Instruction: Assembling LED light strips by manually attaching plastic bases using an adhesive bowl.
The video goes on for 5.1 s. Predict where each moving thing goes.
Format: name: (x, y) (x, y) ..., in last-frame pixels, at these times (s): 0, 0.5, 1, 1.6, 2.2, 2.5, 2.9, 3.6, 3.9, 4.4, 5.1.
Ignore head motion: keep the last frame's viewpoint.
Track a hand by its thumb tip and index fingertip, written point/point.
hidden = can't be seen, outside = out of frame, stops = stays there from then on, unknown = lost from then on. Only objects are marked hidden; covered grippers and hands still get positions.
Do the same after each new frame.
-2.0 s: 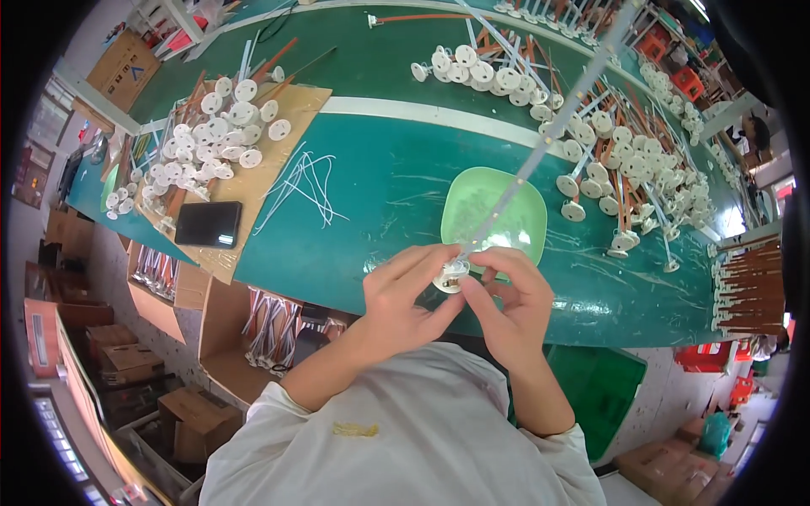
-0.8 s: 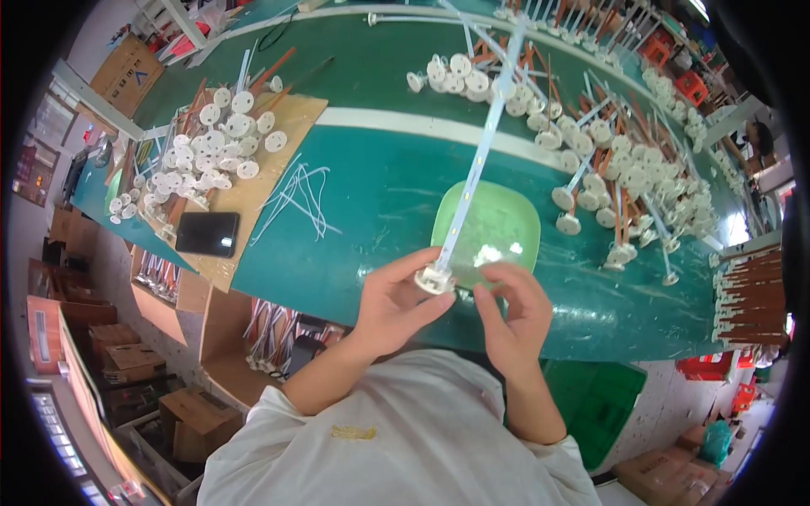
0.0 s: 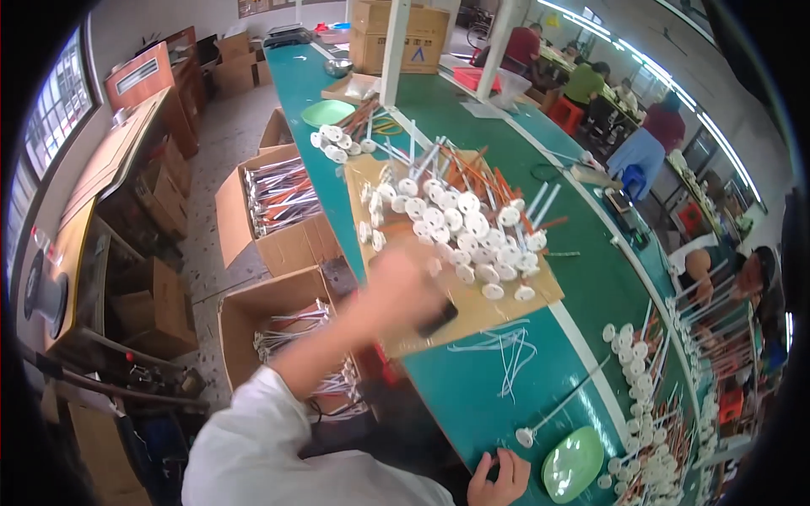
left hand: (448, 280)/(444, 263) (350, 131)/(343, 123) (339, 131)/(333, 125) (344, 130)/(336, 134) (365, 139)/(356, 131) (362, 140)/(351, 134) (359, 137)/(351, 124) (365, 116)/(345, 120) (359, 103)/(331, 107) (360, 141)/(349, 133) (357, 139)/(354, 124)

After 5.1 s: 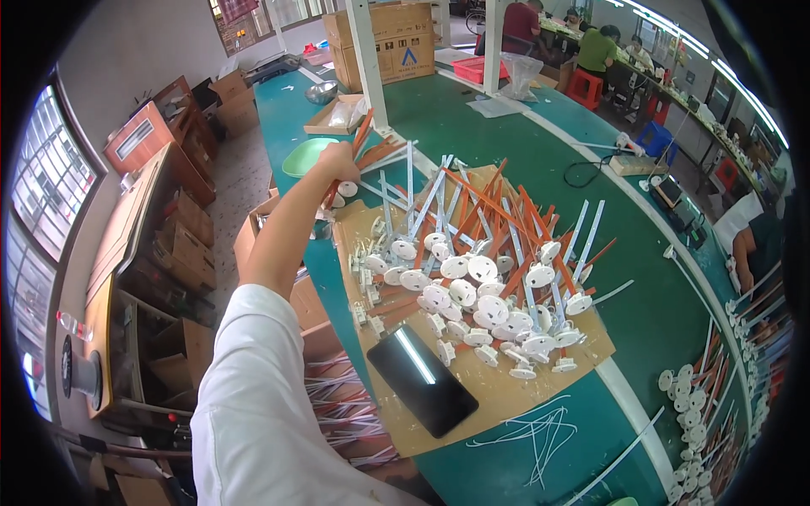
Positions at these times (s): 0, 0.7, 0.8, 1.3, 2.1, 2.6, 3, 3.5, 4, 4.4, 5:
bunch of orange and white LED strips with bases: (344, 167) (341, 162) (337, 163) (332, 150) (652, 141) (702, 240) (705, 222) hidden hidden hidden hidden
light green plastic bowl: (308, 156) (308, 156) (308, 156) (308, 156) (308, 156) (308, 156) (308, 156) (308, 156) (308, 156) (311, 149) (287, 138)
left hand: (356, 178)/(349, 159) (352, 186)/(343, 170) (348, 180)/(341, 166) (347, 156)/(342, 153) (679, 147)/(665, 132) (730, 226)/(724, 215) (738, 188)/(729, 189) (764, 275)/(763, 239) (315, 198)/(306, 178) (323, 166)/(314, 150) (299, 153)/(298, 147)

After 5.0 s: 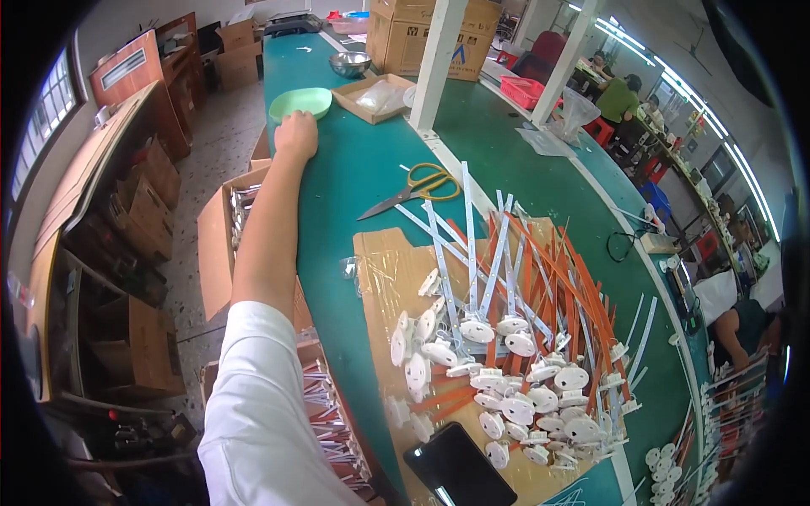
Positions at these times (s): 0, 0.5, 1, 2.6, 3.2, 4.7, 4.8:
light green plastic bowl: (300, 105) (314, 92) stops
left hand: (309, 128)/(309, 121) (409, 169)/(386, 164) (401, 192)/(389, 186) unknown

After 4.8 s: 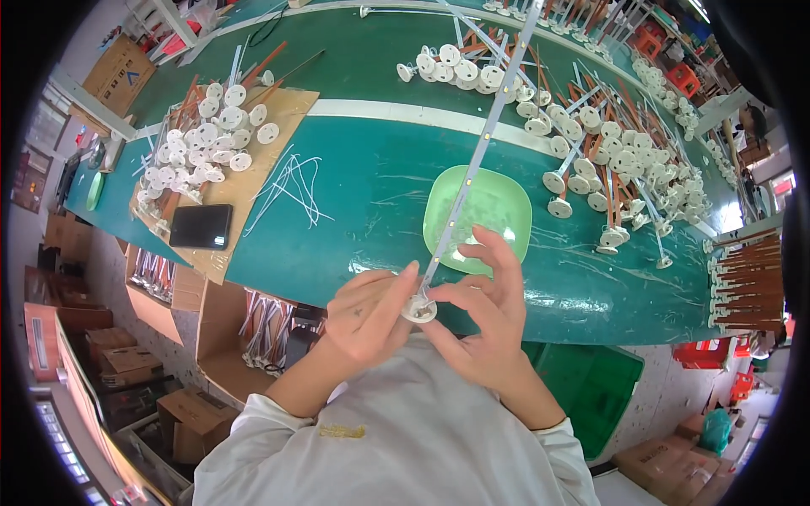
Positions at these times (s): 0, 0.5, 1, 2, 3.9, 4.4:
LED strip with round white base: (481, 152) (388, 156) (492, 160) (315, 154) (374, 148) (389, 185)
left hand: (413, 295)/(418, 260) (421, 340)/(438, 299) (437, 318)/(432, 282) (395, 284)/(397, 249) (466, 246)/(476, 216) (488, 260)/(495, 229)
right hand: (432, 308)/(441, 290) (433, 330)/(431, 314) (441, 304)/(441, 292) (474, 224)/(470, 212) (520, 280)/(522, 275) (516, 277)/(518, 266)

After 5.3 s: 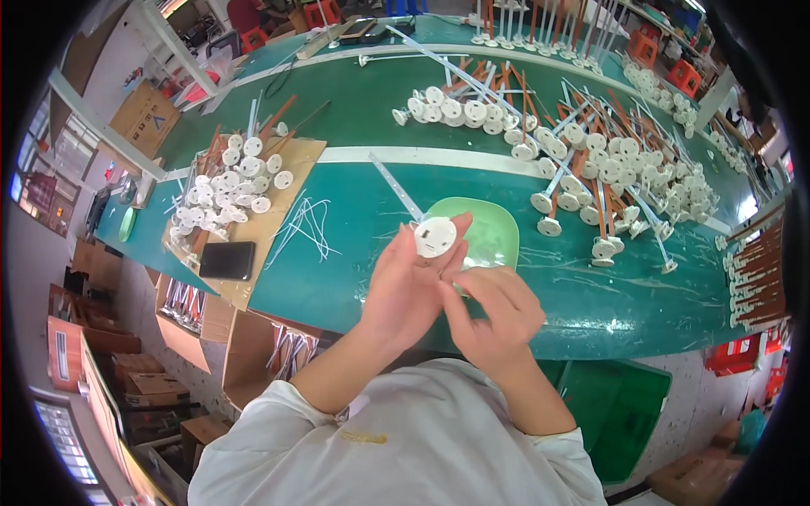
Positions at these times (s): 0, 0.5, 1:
LED strip with round white base: (402, 196) (325, 175) (173, 171)
left hand: (395, 226)/(446, 219) (382, 256)/(385, 238) (196, 201)/(194, 211)
right hand: (457, 282)/(464, 272) (442, 286)/(444, 282) (390, 274)/(388, 270)

